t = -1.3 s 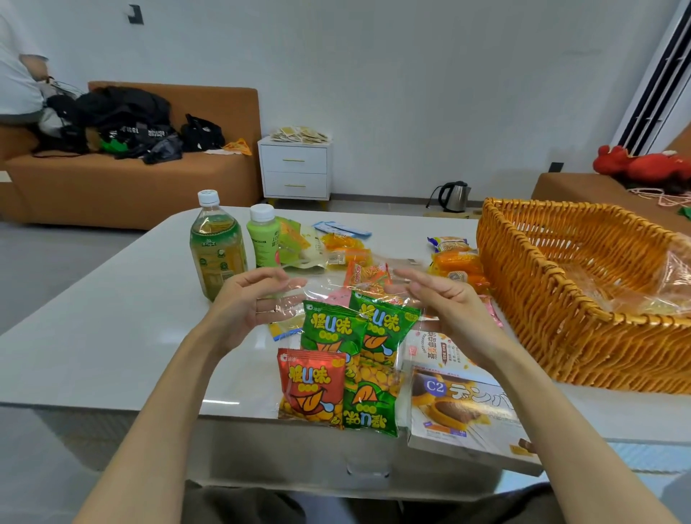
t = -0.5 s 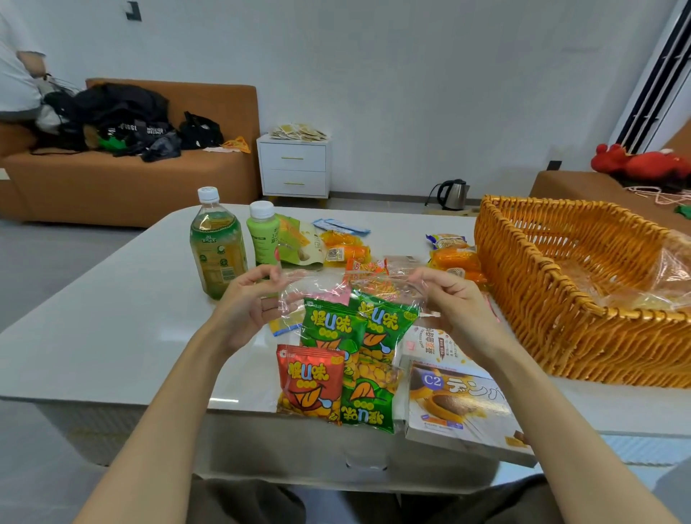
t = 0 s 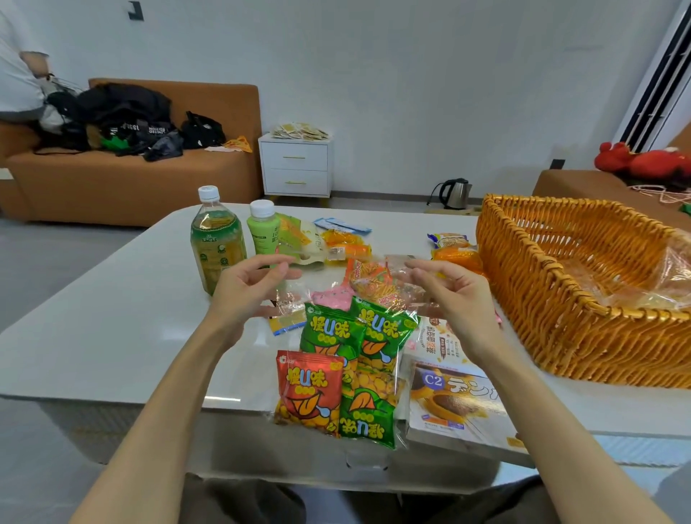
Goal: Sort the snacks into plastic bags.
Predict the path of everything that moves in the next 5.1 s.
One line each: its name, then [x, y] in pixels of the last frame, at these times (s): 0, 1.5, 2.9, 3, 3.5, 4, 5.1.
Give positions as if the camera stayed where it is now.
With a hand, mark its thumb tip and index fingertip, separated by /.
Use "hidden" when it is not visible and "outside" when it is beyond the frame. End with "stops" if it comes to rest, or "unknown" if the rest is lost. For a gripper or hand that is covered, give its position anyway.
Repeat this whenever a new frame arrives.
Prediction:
clear bag of green and red snack packets: [345, 359] [345, 366] [337, 371] [341, 372] [342, 383] [327, 382] [557, 272]
left hand: [287, 262]/[294, 256] [298, 290]/[292, 275] [284, 282]/[283, 256] [287, 276]/[276, 258] [343, 298]/[338, 294] [307, 273]/[330, 282] [395, 180]/[406, 190]
right hand: [416, 271]/[407, 261] [443, 291]/[414, 285] [390, 307]/[376, 303] [403, 309]/[382, 299] [353, 302]/[372, 297] [391, 335]/[386, 325] [561, 154]/[536, 178]

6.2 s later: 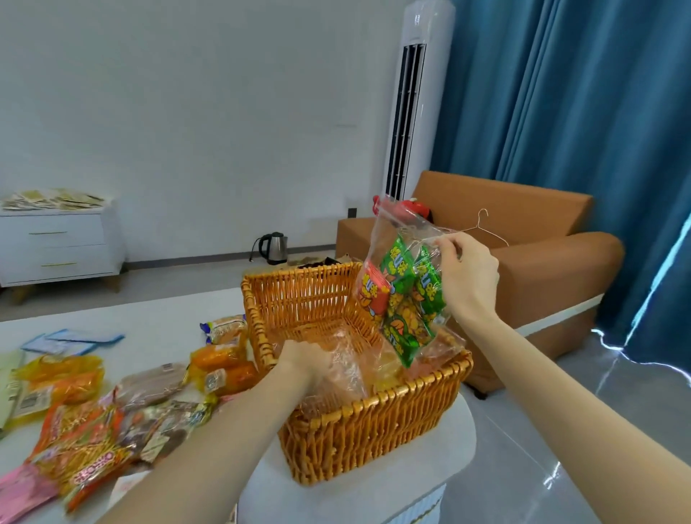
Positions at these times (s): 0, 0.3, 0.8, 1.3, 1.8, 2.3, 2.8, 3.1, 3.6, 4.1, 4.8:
clear bag of green and red snack packets: [404, 286] [400, 293] [416, 297] [408, 303] [363, 351] [367, 362] stops
clear plastic bag: [335, 373] [334, 378] [325, 375] [323, 353] [297, 244] [289, 219] [50, 392] outside hidden outside hidden
clear plastic bag: [337, 373] [337, 378] [327, 375] [325, 354] [301, 244] [302, 222] [144, 349] outside outside outside outside
left hand: [311, 363]/[315, 362] [318, 346]/[355, 315] [381, 390]/[342, 368] [331, 348]/[353, 318] [287, 302]/[313, 244] [286, 283]/[311, 219] [56, 496]/[129, 458] outside outside outside outside
right hand: [448, 237]/[436, 250] [449, 248]/[438, 260] [470, 257]/[455, 261] [459, 262]/[446, 266] [400, 327]/[393, 321] [362, 255]/[342, 264] [162, 403]/[151, 395] [86, 484]/[85, 411] outside outside outside

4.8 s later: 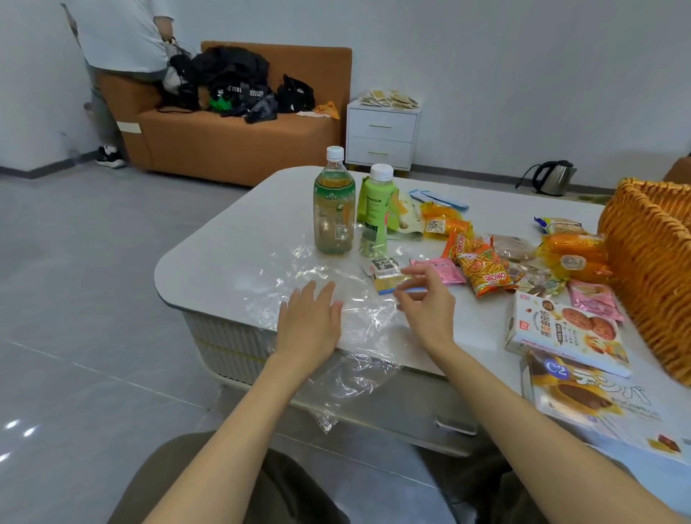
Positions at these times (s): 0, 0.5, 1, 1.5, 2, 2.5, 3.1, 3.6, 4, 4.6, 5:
clear plastic bag: [308, 319] [318, 322] [286, 293] [301, 288] stops
clear plastic bag: [351, 297] [443, 263] [454, 263] [430, 302] [439, 311] [424, 334] [450, 377] [436, 317] [465, 291] [465, 332] [440, 348]
left hand: [336, 298]/[329, 275] [408, 376]/[378, 315] [354, 307]/[330, 285] [394, 261]/[386, 259] [385, 266]/[389, 265] [386, 277]/[384, 274] [433, 289]/[409, 298] [406, 231]/[404, 219] [445, 245]/[441, 247] [423, 279]/[410, 246] [414, 276]/[410, 276]
right hand: [398, 294]/[400, 274] [510, 278]/[520, 268] [523, 285]/[530, 271] [535, 281]/[545, 257] [503, 298]/[489, 285] [506, 284]/[525, 247] [476, 302]/[471, 299] [500, 278]/[498, 277] [564, 258]/[545, 253] [527, 300]/[530, 275] [497, 300]/[507, 265]

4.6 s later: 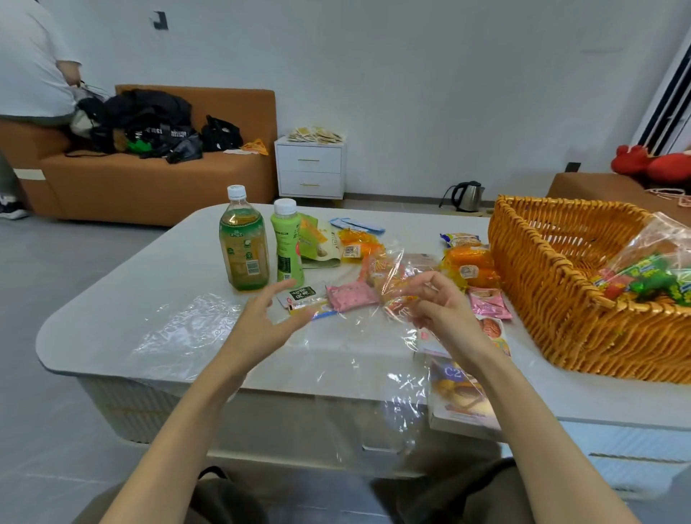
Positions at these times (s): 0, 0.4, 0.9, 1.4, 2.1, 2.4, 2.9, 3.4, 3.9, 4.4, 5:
clear plastic bag: [362, 351] [342, 371] [341, 315] [348, 316] [363, 316] [366, 330] [360, 333] [347, 320] [348, 323] [339, 320] [366, 322]
C2 chocolate biscuit box: [466, 398] [466, 398] [466, 398] [466, 398] [466, 398] [466, 398] [466, 398] [466, 398] [485, 377] [502, 372] [502, 372]
white cookie box: [470, 337] [470, 337] [470, 337] [470, 337] [470, 337] [470, 337] [470, 337] [470, 337] [476, 321] [490, 319] [490, 319]
left hand: [315, 307]/[304, 276] [310, 304]/[310, 305] [269, 283]/[279, 284] [283, 285]/[295, 288] [289, 279]/[309, 281] [319, 277]/[341, 284] [310, 274]/[329, 274] [263, 259]/[280, 261] [286, 256]/[301, 261] [280, 253]/[295, 260] [314, 250]/[328, 257]
right hand: [415, 313]/[411, 290] [389, 317]/[395, 283] [410, 307]/[414, 302] [419, 283]/[395, 301] [388, 310]/[358, 304] [363, 350]/[356, 298] [361, 355]/[365, 297] [420, 299]/[422, 286] [437, 405]/[441, 326] [458, 290]/[458, 270] [478, 282]/[461, 241]

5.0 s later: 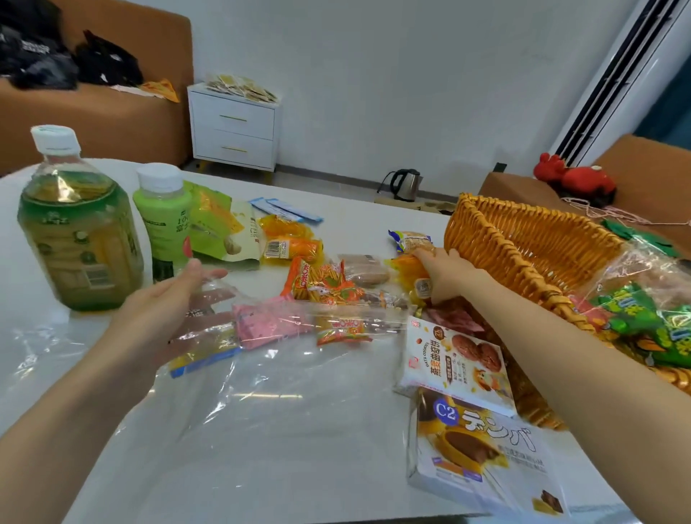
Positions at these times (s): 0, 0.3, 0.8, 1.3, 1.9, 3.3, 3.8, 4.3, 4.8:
clear plastic bag: [286, 378] [297, 378] [257, 359] [238, 362] [254, 365] [248, 373] [263, 392] [251, 398] [251, 396]
yellow wrapped bread packet: [421, 287] [419, 290] [388, 365] outside stops
yellow wrapped bread packet: [410, 268] [408, 270] [476, 242] [387, 282] [341, 300] [228, 358] [215, 388] [208, 395] [214, 377]
yellow wrapped bread packet: hidden hidden [516, 210] [419, 245] [404, 257] [357, 330] [302, 385] [278, 419] [281, 417]
left hand: [202, 260]/[230, 271] [206, 254]/[236, 263] [130, 253]/[171, 259] [117, 272]/[167, 282] [149, 285]/[192, 286] [80, 287]/[136, 284] [149, 281]/[194, 281] [163, 285]/[203, 281] [150, 278]/[187, 268]
right hand: [430, 299]/[412, 246] [422, 304]/[411, 251] [484, 231]/[478, 214] [358, 301]/[373, 258] [348, 297]/[397, 251] [356, 357]/[355, 315] [318, 399]/[298, 360] [250, 389]/[247, 351] [255, 388]/[269, 371]

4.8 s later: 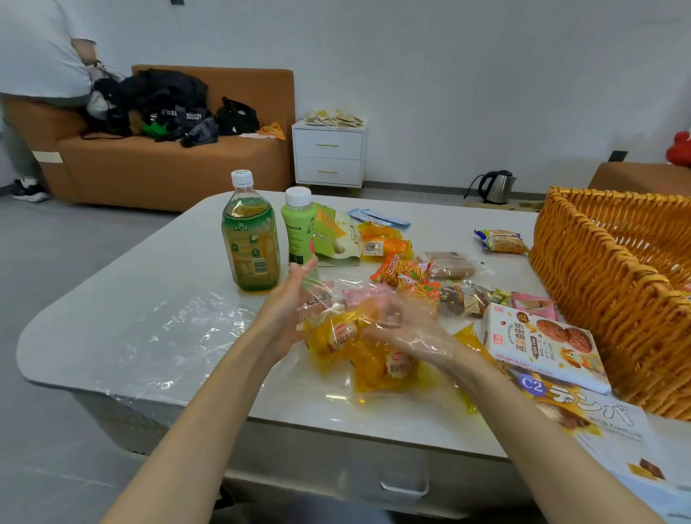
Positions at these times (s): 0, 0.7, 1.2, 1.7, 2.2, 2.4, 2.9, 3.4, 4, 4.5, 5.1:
clear plastic bag: [362, 351] [360, 353] [354, 351] [356, 351] [372, 348] [376, 349] [369, 335] [380, 310] [392, 323] [380, 338] [362, 324]
yellow wrapped bread packet: [471, 362] [471, 362] [471, 362] [471, 362] [471, 362] [471, 362] [471, 362] [471, 362] [471, 362] [471, 362] [508, 411]
yellow wrapped bread packet: [337, 333] [356, 358] [352, 360] [359, 362] [366, 359] [359, 365] [346, 343] [348, 329] [345, 341] [335, 356] [315, 356]
yellow wrapped bread packet: [387, 363] [412, 364] [419, 366] [430, 327] [388, 310] [408, 339] [362, 316] [340, 294] [354, 303] [339, 323] [319, 314]
left hand: [296, 261]/[316, 256] [289, 264]/[308, 261] [284, 263]/[304, 262] [282, 258]/[301, 257] [321, 269]/[325, 283] [334, 288]/[333, 297] [316, 283]/[324, 284] [334, 265]/[331, 264] [352, 270]/[349, 276] [340, 273]/[340, 278] [310, 272]/[304, 276]
right hand: [367, 340]/[377, 329] [387, 383]/[380, 319] [406, 381]/[396, 351] [410, 327]/[407, 311] [388, 332]/[391, 285] [408, 362]/[404, 310] [385, 323]/[399, 295] [381, 314]/[369, 288] [374, 354]/[375, 305] [361, 324]/[361, 308] [467, 385]/[514, 366]

